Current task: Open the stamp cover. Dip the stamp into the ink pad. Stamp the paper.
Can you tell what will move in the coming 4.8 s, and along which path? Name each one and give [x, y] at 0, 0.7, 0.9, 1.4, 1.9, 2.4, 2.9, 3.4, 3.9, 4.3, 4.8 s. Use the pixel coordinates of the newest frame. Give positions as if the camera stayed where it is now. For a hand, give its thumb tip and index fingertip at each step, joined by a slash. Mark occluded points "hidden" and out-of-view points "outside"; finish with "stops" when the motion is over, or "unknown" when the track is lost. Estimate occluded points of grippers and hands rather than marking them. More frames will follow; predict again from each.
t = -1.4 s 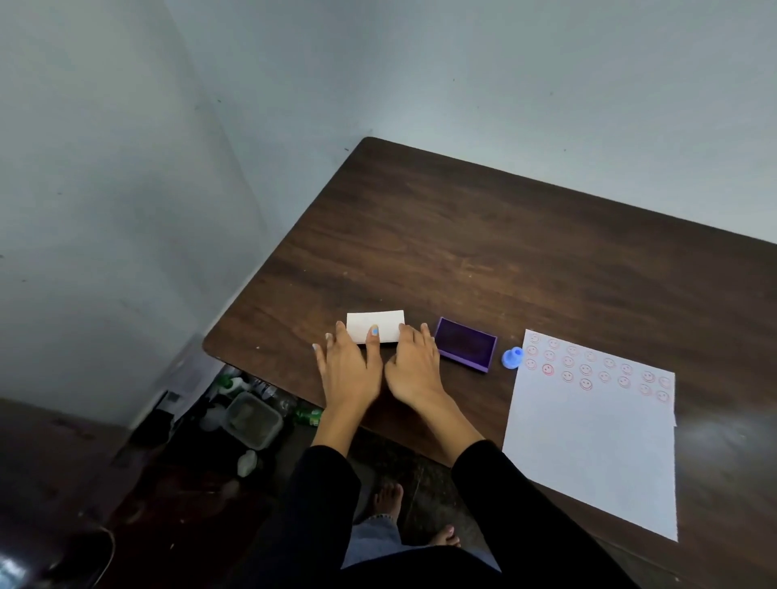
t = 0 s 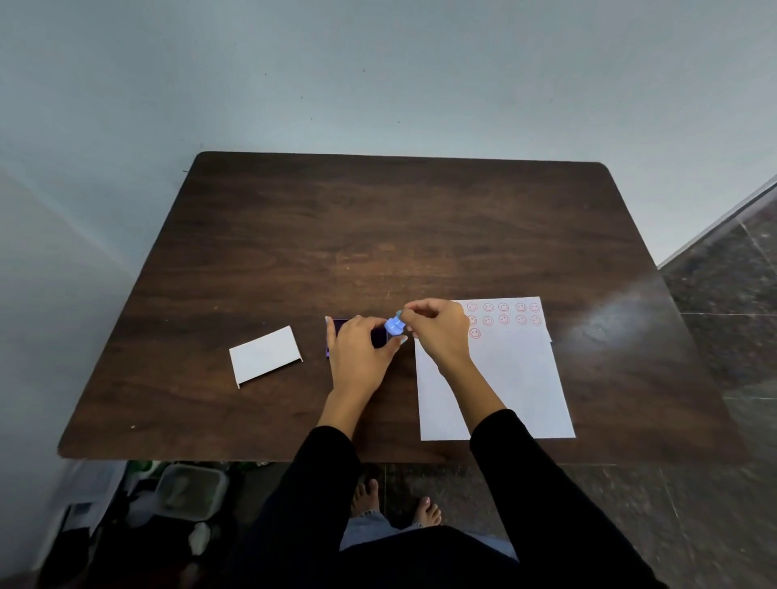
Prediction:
small blue stamp: [396, 324] [391, 323] [392, 322] [412, 300] [432, 285] [379, 318] [362, 336] [361, 337] [360, 336] [363, 328] [508, 315]
round blue stamp cap: [393, 330] [387, 330] [388, 331] [398, 343] [407, 380] stops
left hand: [398, 328]/[388, 323] [395, 330]/[381, 316] [397, 332]/[383, 320] [406, 345]/[392, 328] [417, 380]/[394, 345] [376, 362]/[319, 326] [369, 361]/[325, 323] [366, 358]/[323, 324] [365, 359]/[322, 323] [369, 358]/[322, 324] [410, 369]/[382, 328]
right hand: [402, 312]/[401, 310] [389, 317]/[393, 305] [393, 322]/[390, 306] [417, 300]/[410, 283] [435, 286]/[423, 277] [380, 320]/[379, 302] [362, 336]/[358, 318] [358, 340]/[359, 329] [362, 342]/[360, 331] [360, 333]/[362, 325] [511, 311]/[510, 310]

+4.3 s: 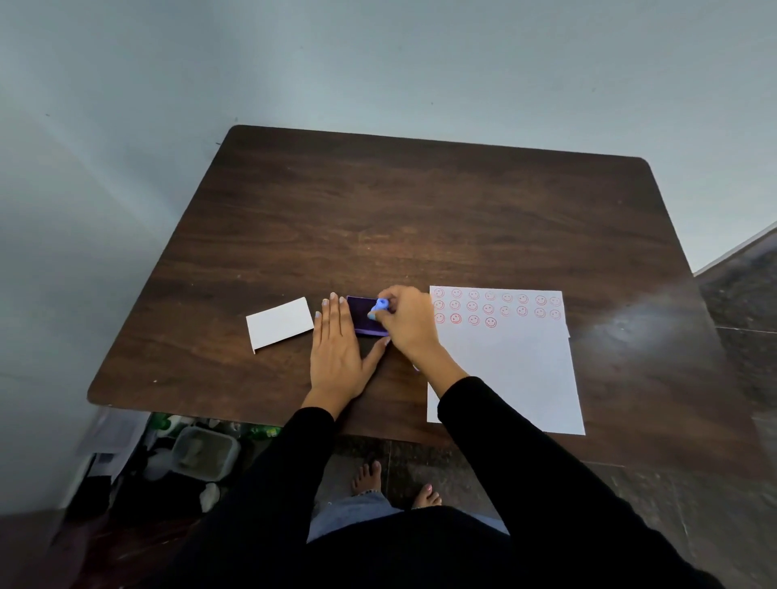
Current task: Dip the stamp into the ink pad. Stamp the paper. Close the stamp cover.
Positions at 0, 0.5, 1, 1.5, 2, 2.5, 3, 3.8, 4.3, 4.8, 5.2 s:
small blue stamp: [379, 307] [527, 307] [533, 314] [526, 318] [516, 322] [509, 322] [509, 322] [510, 321] [561, 293] [510, 263] [483, 269]
left hand: [382, 338]/[339, 300] [422, 352]/[397, 309] [465, 363]/[447, 280] [461, 365]/[446, 286] [460, 365]/[445, 286] [460, 365]/[446, 287] [461, 365]/[447, 287] [461, 366]/[445, 287] [464, 364]/[445, 284] [420, 368]/[404, 340] [424, 374]/[408, 357]
right hand: [375, 311]/[378, 304] [530, 302]/[529, 302] [536, 312]/[530, 315] [526, 311]/[532, 312] [511, 319]/[525, 313] [501, 322]/[514, 313] [496, 319]/[508, 316] [500, 320]/[510, 317] [554, 284]/[565, 292] [509, 253]/[514, 259] [484, 257]/[489, 262]

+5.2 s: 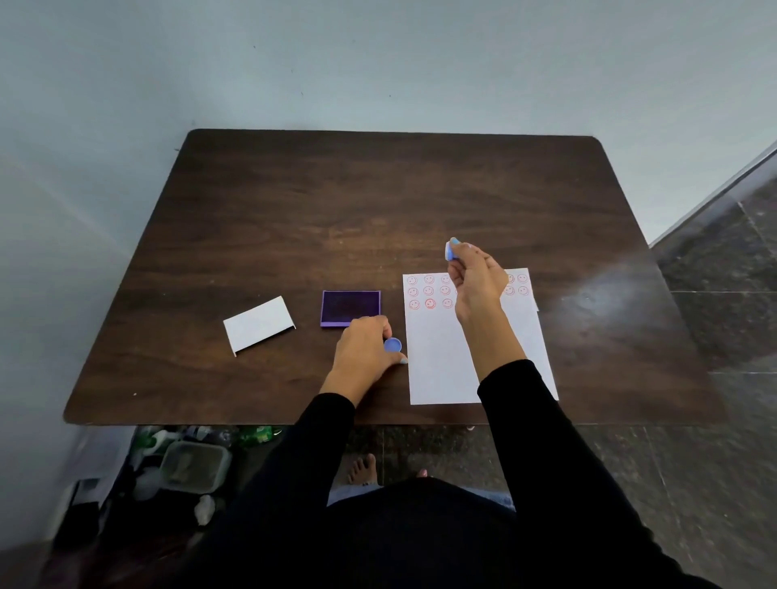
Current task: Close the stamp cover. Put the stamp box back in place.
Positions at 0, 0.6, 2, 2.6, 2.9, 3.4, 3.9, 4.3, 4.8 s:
white ink pad box lid: [259, 324] [259, 324] [259, 324] [259, 324] [259, 324] [259, 324] [262, 321] [262, 322] [335, 295]
small blue stamp: [452, 251] [421, 254] [377, 284] [374, 291] [392, 289] [395, 304] stops
round blue stamp cap: [392, 346] [387, 300] [369, 292] [367, 298] [387, 297] [394, 310] stops
left hand: [406, 358]/[388, 343] [398, 307]/[384, 292] [380, 301]/[366, 287] [377, 305]/[365, 290] [364, 305]/[348, 279] [332, 294]/[328, 284] [223, 313]/[248, 313] [222, 330]/[218, 329] [294, 299]/[294, 293]
right hand: [451, 240]/[457, 245] [420, 249]/[421, 248] [377, 288]/[376, 276] [370, 297]/[373, 285] [392, 294]/[390, 280] [398, 308]/[388, 296] [294, 319]/[296, 291] [275, 351]/[278, 310] [349, 317]/[354, 295]

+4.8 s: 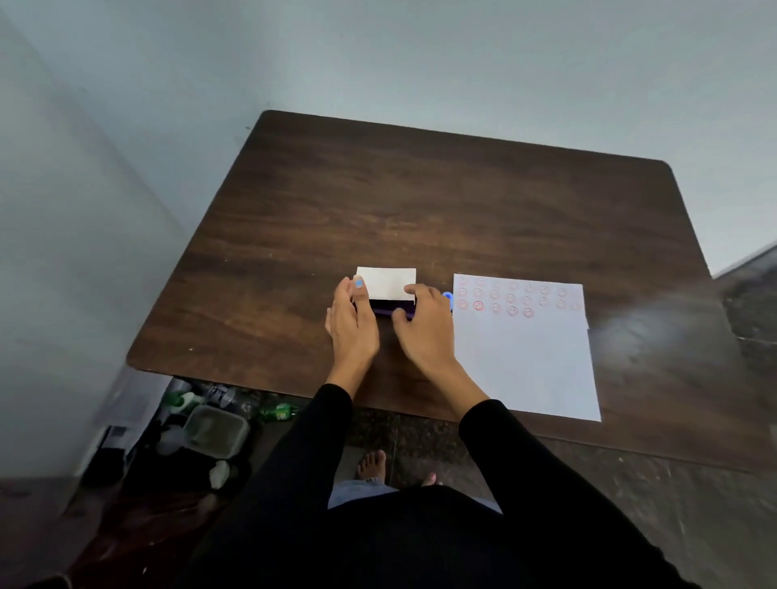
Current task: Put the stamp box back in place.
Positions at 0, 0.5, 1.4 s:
white ink pad box lid: [386, 284] [401, 295] [400, 298]
left hand: [354, 281]/[350, 277] [381, 294]/[368, 286] [385, 321]/[372, 294]
right hand: [401, 307]/[407, 286] [414, 322]/[424, 301] [414, 322]/[421, 304]

